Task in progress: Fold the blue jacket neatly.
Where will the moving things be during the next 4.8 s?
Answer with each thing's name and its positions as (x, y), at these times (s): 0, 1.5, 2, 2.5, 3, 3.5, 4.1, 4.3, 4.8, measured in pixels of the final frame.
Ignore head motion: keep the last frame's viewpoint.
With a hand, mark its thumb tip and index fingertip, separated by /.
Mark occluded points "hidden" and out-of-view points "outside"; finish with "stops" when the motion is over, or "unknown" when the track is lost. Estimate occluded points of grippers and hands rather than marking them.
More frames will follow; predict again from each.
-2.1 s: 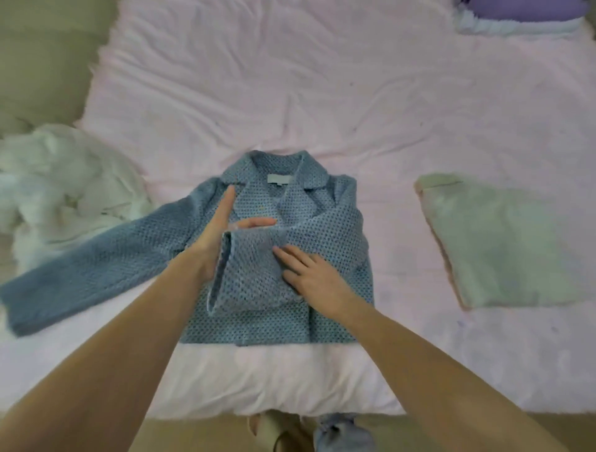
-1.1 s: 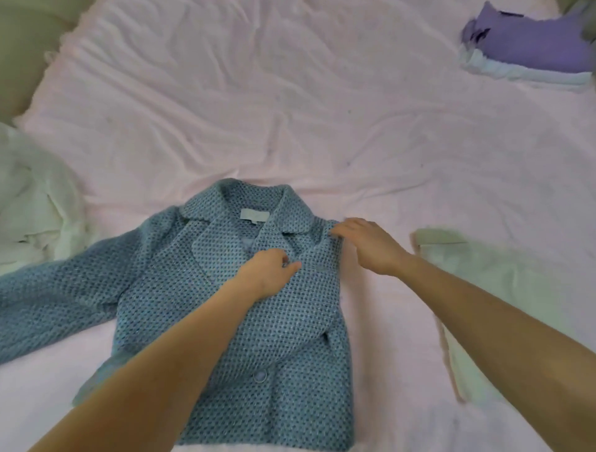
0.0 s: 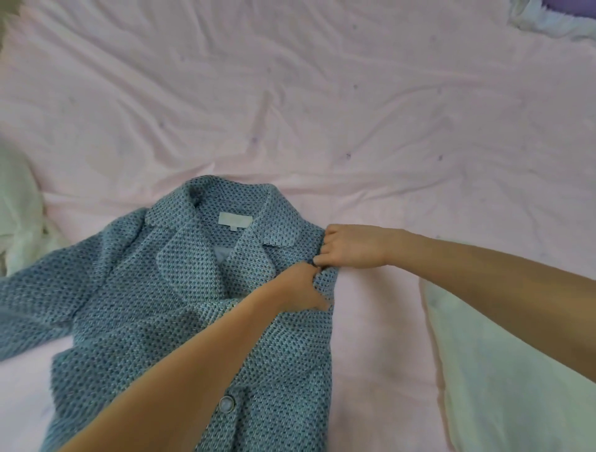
blue knit jacket: (207, 322) (212, 327) (215, 328) (177, 349) (199, 336) (95, 379) outside outside (97, 447)
left hand: (330, 302)/(320, 292) (268, 288)/(241, 292) (188, 345)/(172, 297) (88, 367)/(67, 397) (125, 388)/(134, 345) outside outside outside (138, 354)/(128, 241)
right hand: (333, 258)/(328, 263) (317, 269)/(326, 268) (291, 334)/(299, 298) (181, 360)/(202, 318) (156, 385)/(169, 340) outside outside outside (152, 374)/(194, 360)

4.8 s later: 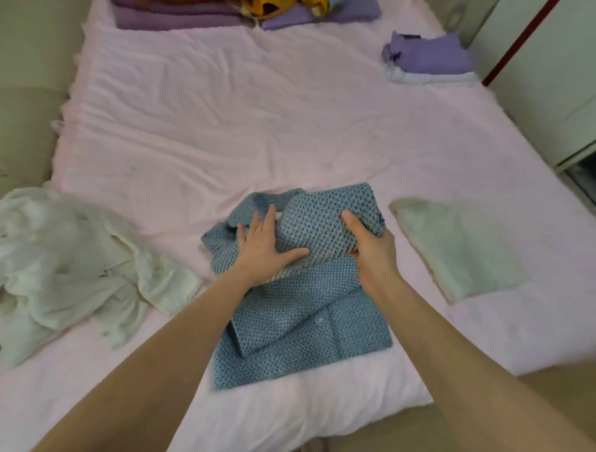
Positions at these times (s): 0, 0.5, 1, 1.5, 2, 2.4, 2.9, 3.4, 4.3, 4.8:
blue knit jacket: (303, 289) (293, 287) (296, 275) (292, 276) (294, 282) (289, 274) (284, 280) (290, 287) (299, 291) (297, 285)
left hand: (304, 245)/(274, 205) (242, 269)/(246, 249) (207, 253)/(228, 235) (207, 247)/(216, 251) (227, 238)/(220, 240) (231, 238)/(230, 240) (235, 243)/(241, 231) (250, 331)/(277, 271) (253, 352)/(238, 345) (294, 302)/(280, 278)
right hand: (342, 213)/(348, 213) (313, 273)/(322, 264) (230, 260)/(251, 248) (254, 229)/(271, 221) (287, 251)/(290, 245) (231, 257)/(249, 262) (276, 276)/(286, 276) (313, 275)/(322, 274) (349, 291)/(353, 288) (339, 314)/(335, 296)

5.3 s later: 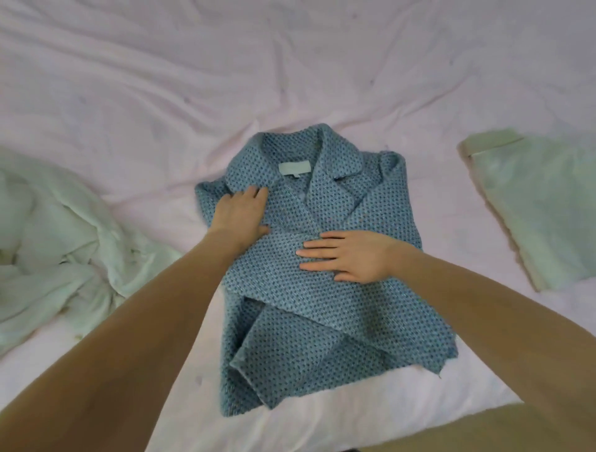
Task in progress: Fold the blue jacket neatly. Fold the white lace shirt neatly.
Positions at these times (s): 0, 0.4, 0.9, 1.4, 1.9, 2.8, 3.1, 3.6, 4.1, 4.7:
blue knit jacket: (321, 270) (320, 264) (315, 260) (321, 269) (348, 313) (329, 319) (325, 308) (329, 317) (333, 312) (333, 312)
white lace shirt: (61, 247) (61, 247) (61, 247) (61, 247) (61, 247) (61, 247) (61, 247) (61, 247) (61, 247) (39, 231)
left hand: (274, 225)/(264, 189) (289, 155)/(256, 152) (276, 184)/(278, 163) (293, 235)/(306, 196) (320, 394)/(360, 358) (308, 324)/(280, 277) (295, 311)/(262, 269) (271, 312)/(231, 279) (90, 412)/(97, 394) outside
right hand: (330, 277)/(301, 260) (325, 264)/(294, 253) (308, 279)/(284, 259) (312, 280)/(285, 261) (426, 338)/(381, 282) (355, 296)/(362, 256) (361, 281)/(372, 248) (387, 288)/(401, 259) (272, 347)/(283, 343) (95, 275)/(120, 222)

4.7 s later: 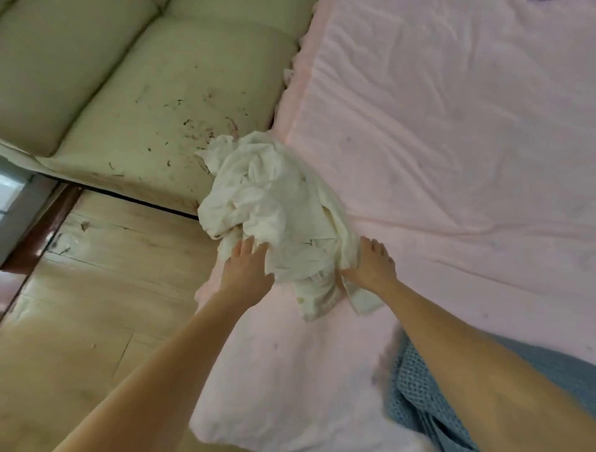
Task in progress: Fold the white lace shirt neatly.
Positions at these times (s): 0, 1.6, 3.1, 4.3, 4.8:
white lace shirt: (279, 214) (536, 216) outside outside (573, 235)
right hand: (340, 269)/(364, 239) outside unknown

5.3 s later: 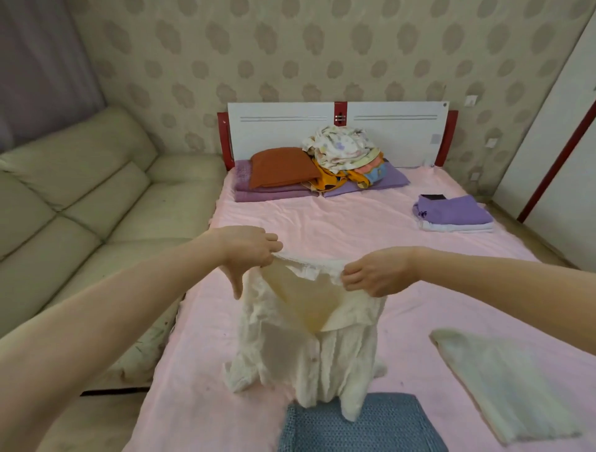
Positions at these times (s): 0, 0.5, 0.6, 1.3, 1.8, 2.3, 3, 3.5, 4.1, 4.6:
white lace shirt: (309, 331) (307, 310) (306, 312) (296, 290) (295, 295) (287, 303) (296, 303) (300, 307) (291, 317) (287, 315)
left hand: (241, 297)/(251, 263) (284, 209)/(282, 220) (272, 205)/(275, 213) (283, 235)/(283, 230) (269, 225)/(265, 233) (283, 245)/(285, 245) (297, 238)/(301, 238) (293, 239)/(302, 235) (293, 253)/(288, 255) (291, 252)/(292, 251)
right hand: (368, 275)/(377, 274) (323, 264)/(346, 271) (324, 252)/(335, 263) (338, 214)/(320, 217) (313, 224)/(311, 218) (299, 244)/(297, 238) (314, 238)/(309, 236) (306, 239)/(304, 236) (299, 249)/(306, 240) (296, 247)/(300, 251)

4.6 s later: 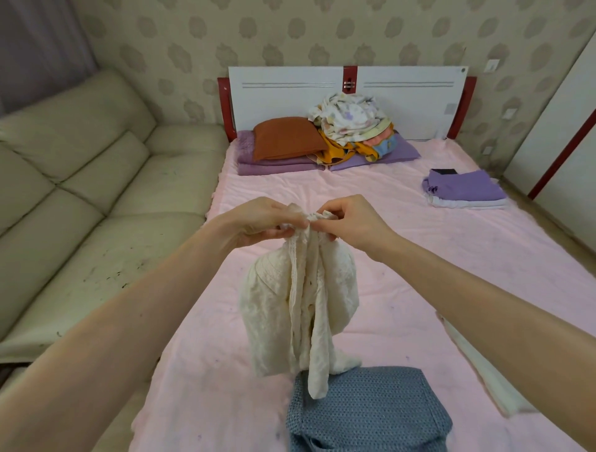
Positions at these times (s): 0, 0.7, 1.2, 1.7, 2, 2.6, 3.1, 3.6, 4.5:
white lace shirt: (302, 294) (302, 291) (308, 313) (289, 302) (252, 297) (152, 365) (192, 388) (142, 449) (236, 386)
left hand: (307, 228)/(307, 227) (314, 224)/(303, 236) (290, 257)/(284, 249) (245, 223)/(255, 214) (188, 226)/(175, 226) (131, 272)/(118, 269) (114, 283)/(111, 290) (76, 329)/(24, 370) (199, 325)/(204, 326)
right hand: (311, 222)/(316, 227) (313, 229)/(318, 230) (347, 260)/(355, 256) (328, 242)/(332, 247) (289, 219)/(269, 205) (236, 290)/(241, 280) (267, 259)/(279, 271) (219, 325)/(241, 306) (276, 307)/(273, 314)

